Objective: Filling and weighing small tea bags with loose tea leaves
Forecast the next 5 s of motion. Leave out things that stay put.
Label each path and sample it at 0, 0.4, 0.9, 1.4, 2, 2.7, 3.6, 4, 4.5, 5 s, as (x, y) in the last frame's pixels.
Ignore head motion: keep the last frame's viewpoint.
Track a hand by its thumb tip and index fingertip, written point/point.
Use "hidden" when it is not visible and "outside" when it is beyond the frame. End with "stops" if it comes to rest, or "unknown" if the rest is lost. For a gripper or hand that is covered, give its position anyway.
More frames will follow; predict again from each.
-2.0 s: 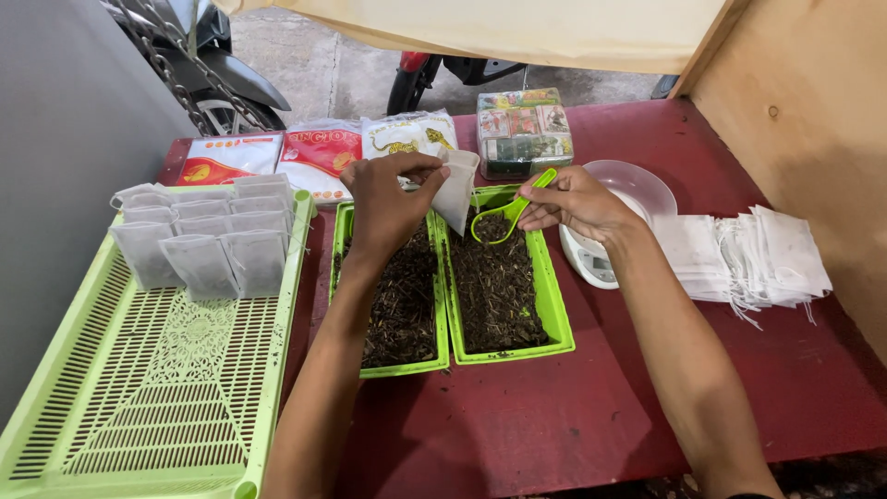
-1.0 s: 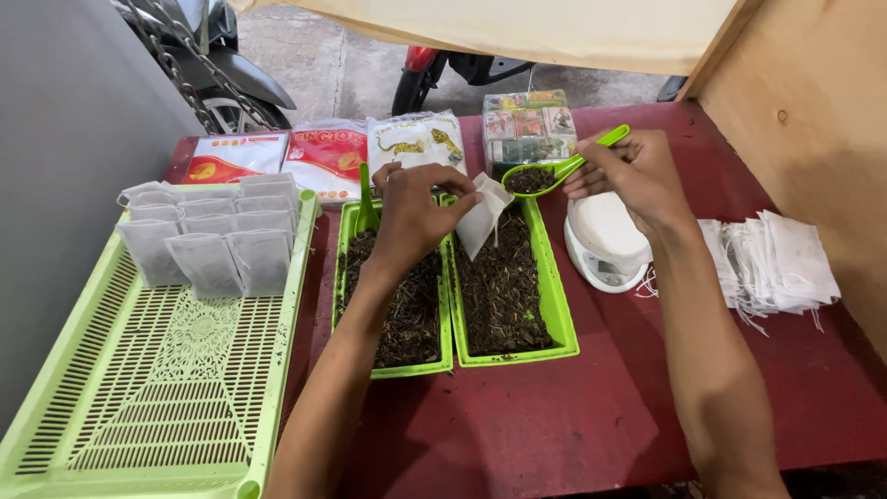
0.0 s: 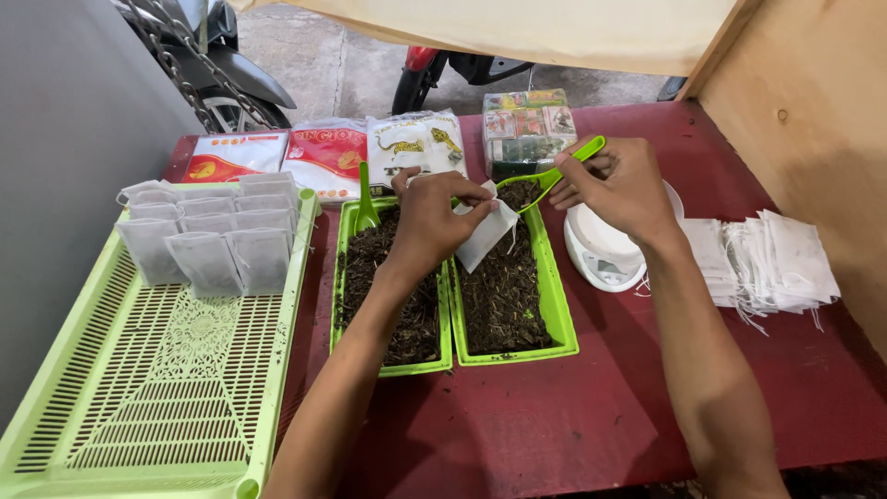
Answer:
white drawstring tea bag: (485, 231) (490, 232) (500, 233) (503, 227) (504, 224) (505, 224) (494, 206) (478, 182) (468, 189) (475, 204)
green plastic soup spoon: (543, 180) (541, 185) (537, 187) (540, 184) (527, 194) (523, 190) (568, 150) (518, 251) (512, 275) (516, 275)
left hand: (491, 205)/(494, 199) (495, 207)/(498, 201) (500, 207)/(502, 200) (503, 204)/(504, 202) (502, 201)/(500, 198) (500, 200)/(503, 197) (486, 189)/(489, 180) (457, 162)/(463, 151) (449, 161)/(466, 149) (468, 170)/(485, 164)
right hand: (554, 161)/(550, 166) (549, 178)/(542, 179) (546, 180)/(542, 178) (534, 187)/(532, 182) (522, 195)/(518, 188) (526, 195)/(522, 189) (587, 139)/(590, 143) (526, 225)/(518, 230) (522, 254)/(526, 245) (506, 218)/(499, 212)

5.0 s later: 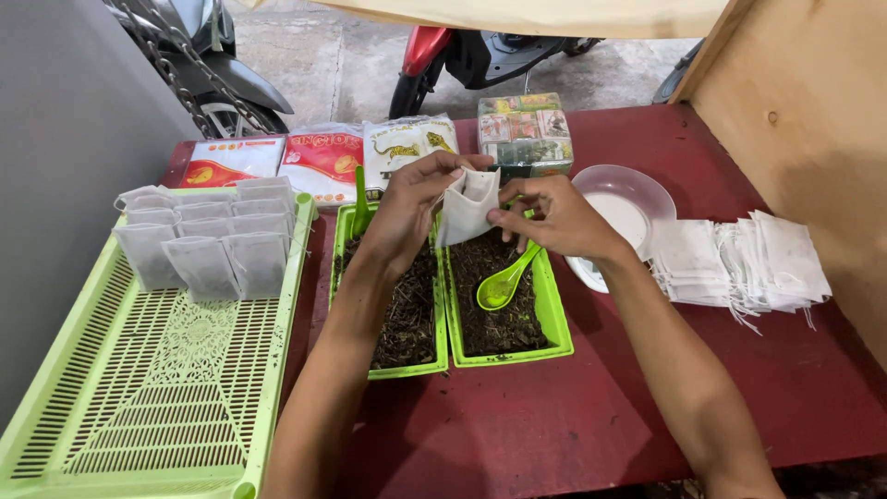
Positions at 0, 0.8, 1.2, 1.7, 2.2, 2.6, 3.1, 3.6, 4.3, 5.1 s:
white drawstring tea bag: (468, 205) (496, 152) (494, 157) (485, 158) (506, 175) (491, 165) (498, 162) (497, 160) (494, 175) (506, 185)
left hand: (462, 172)/(479, 166) (477, 183)/(476, 171) (480, 184)/(473, 177) (479, 167)/(473, 162) (497, 188)/(487, 168) (485, 177)/(479, 179) (490, 174)/(487, 169) (498, 186)/(485, 170) (498, 190)/(488, 177) (492, 184)/(484, 172)
right hand: (499, 219)/(493, 213) (521, 172)/(526, 172) (514, 181)/(518, 179) (512, 176)/(511, 165) (504, 188)/(504, 168) (505, 177)/(498, 167) (506, 173)/(504, 166) (499, 191)/(500, 170) (508, 182)/(508, 175) (500, 200)/(523, 189)

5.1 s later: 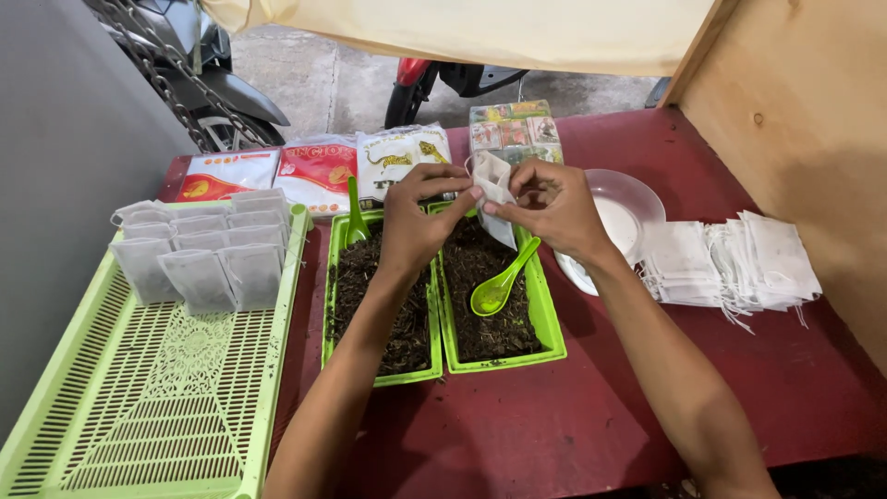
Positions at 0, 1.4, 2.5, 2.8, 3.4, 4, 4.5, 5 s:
white drawstring tea bag: (493, 194) (464, 201) (459, 197) (457, 203) (456, 204) (459, 207) (459, 201) (451, 201)
green plastic soup spoon: (502, 281) (502, 281) (480, 298) (506, 244) (507, 252) (491, 248) (484, 246) (491, 235)
left hand: (479, 194)/(471, 183) (451, 183)/(450, 170) (445, 180)/(443, 166) (446, 185)/(444, 170) (443, 183)/(443, 171) (444, 192)/(443, 179) (441, 187)/(441, 174) (435, 182)/(433, 169)
right hand: (488, 209)/(510, 198) (510, 202)/(509, 183) (483, 300)/(490, 301) (507, 232)/(506, 235) (503, 226)/(524, 251) (489, 231)/(495, 247) (482, 232)/(486, 244) (503, 212)/(503, 221)

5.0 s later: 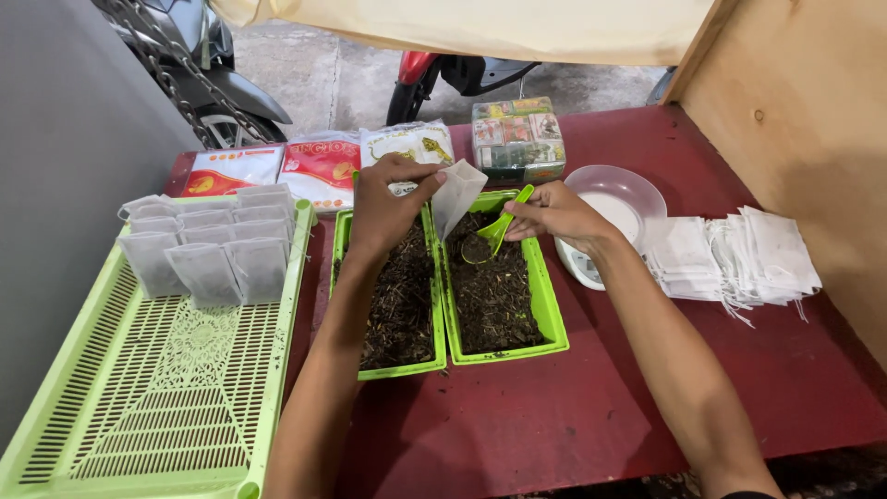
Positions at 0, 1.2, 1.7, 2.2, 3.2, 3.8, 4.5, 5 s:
white drawstring tea bag: (455, 195) (458, 205) (468, 211) (474, 226) (477, 242) (475, 239) (480, 225) (486, 223)
green plastic soup spoon: (493, 230) (518, 206) (543, 177) (543, 182) (529, 197) (519, 200) (527, 193) (530, 193)
left hand: (439, 177)/(437, 164) (450, 187)/(445, 176) (458, 191)/(461, 182) (469, 203)/(476, 194) (482, 214)/(488, 207) (480, 214)/(481, 209) (485, 206)/(487, 202) (489, 212)/(493, 209)
right hand: (506, 207)/(506, 216) (533, 181)/(531, 190) (561, 150)/(561, 162) (558, 157)/(558, 168) (541, 173)/(537, 178) (530, 186)/(521, 187) (532, 179)/(527, 184) (534, 178)/(532, 183)

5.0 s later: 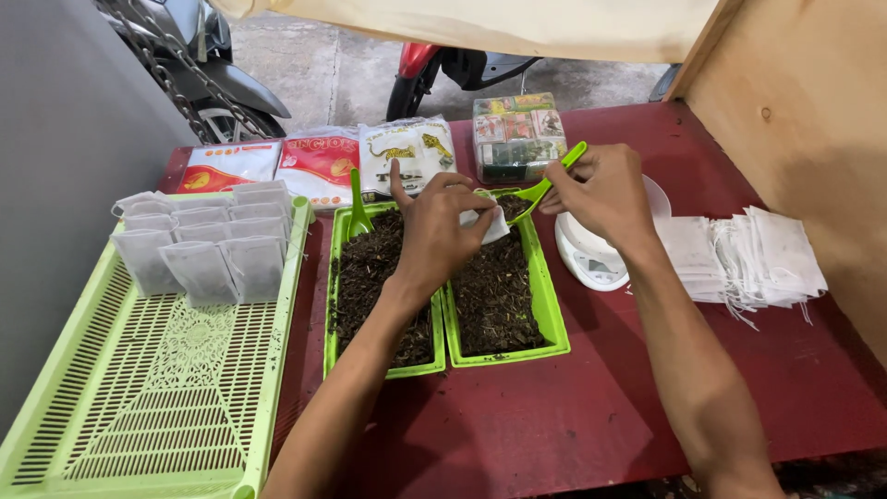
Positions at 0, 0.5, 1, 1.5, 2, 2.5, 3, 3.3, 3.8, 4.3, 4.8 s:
white drawstring tea bag: (489, 222) (488, 228) (480, 221) (476, 219) (478, 217) (468, 193) (456, 197) (454, 203) (475, 168) (483, 166) (490, 165)
green plastic soup spoon: (535, 191) (536, 191) (508, 173) (482, 168) (501, 155) (505, 221) (490, 255) (484, 250) stops
left hand: (492, 211)/(496, 208) (488, 210)/(494, 206) (481, 199)/(479, 195) (472, 186)/(469, 179) (481, 191)/(471, 185) (448, 166)/(457, 158) (440, 166)/(449, 163) (445, 171)/(453, 170) (445, 160)/(460, 156) (470, 168)/(461, 163) (482, 188)/(466, 170)
right hand: (539, 176)/(537, 181) (547, 181)/(542, 186) (513, 160)/(532, 167) (486, 171)/(498, 155) (511, 136)/(525, 150) (522, 192)/(516, 188) (500, 232)/(514, 202) (486, 226)/(482, 191) (499, 174)/(496, 166) (502, 184)/(501, 179) (480, 210)/(478, 181)

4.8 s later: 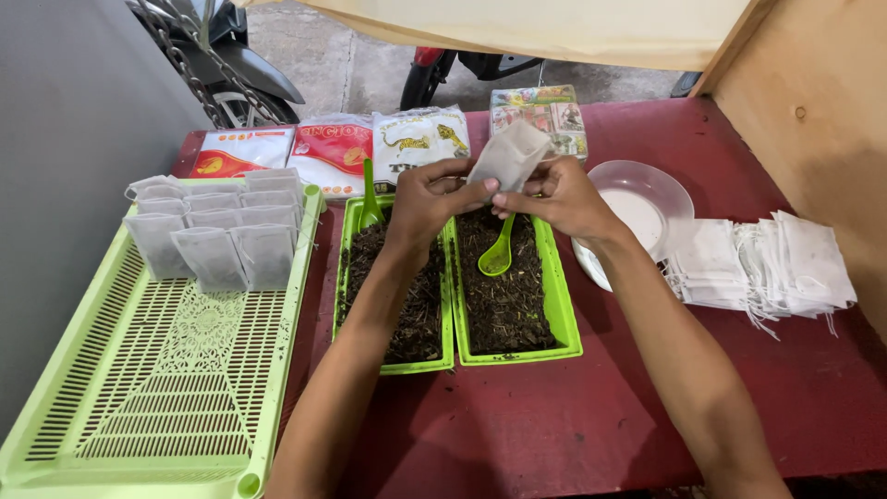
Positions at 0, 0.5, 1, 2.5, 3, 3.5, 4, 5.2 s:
white drawstring tea bag: (507, 161) (503, 164) (501, 169) (501, 170) (497, 199) (491, 211) (522, 189) (495, 165)
left hand: (498, 185)/(482, 165) (495, 178)/(481, 161) (494, 175)/(484, 165) (476, 172)/(481, 170) (489, 188)/(487, 171) (492, 187)/(491, 176) (510, 213)/(506, 194) (484, 174)/(475, 170)
right hand: (495, 207)/(493, 176) (505, 190)/(499, 171) (509, 173)/(503, 161) (527, 163)/(528, 158) (526, 193)/(523, 186) (508, 191)/(505, 183) (542, 162)/(545, 152) (515, 185)/(518, 171)

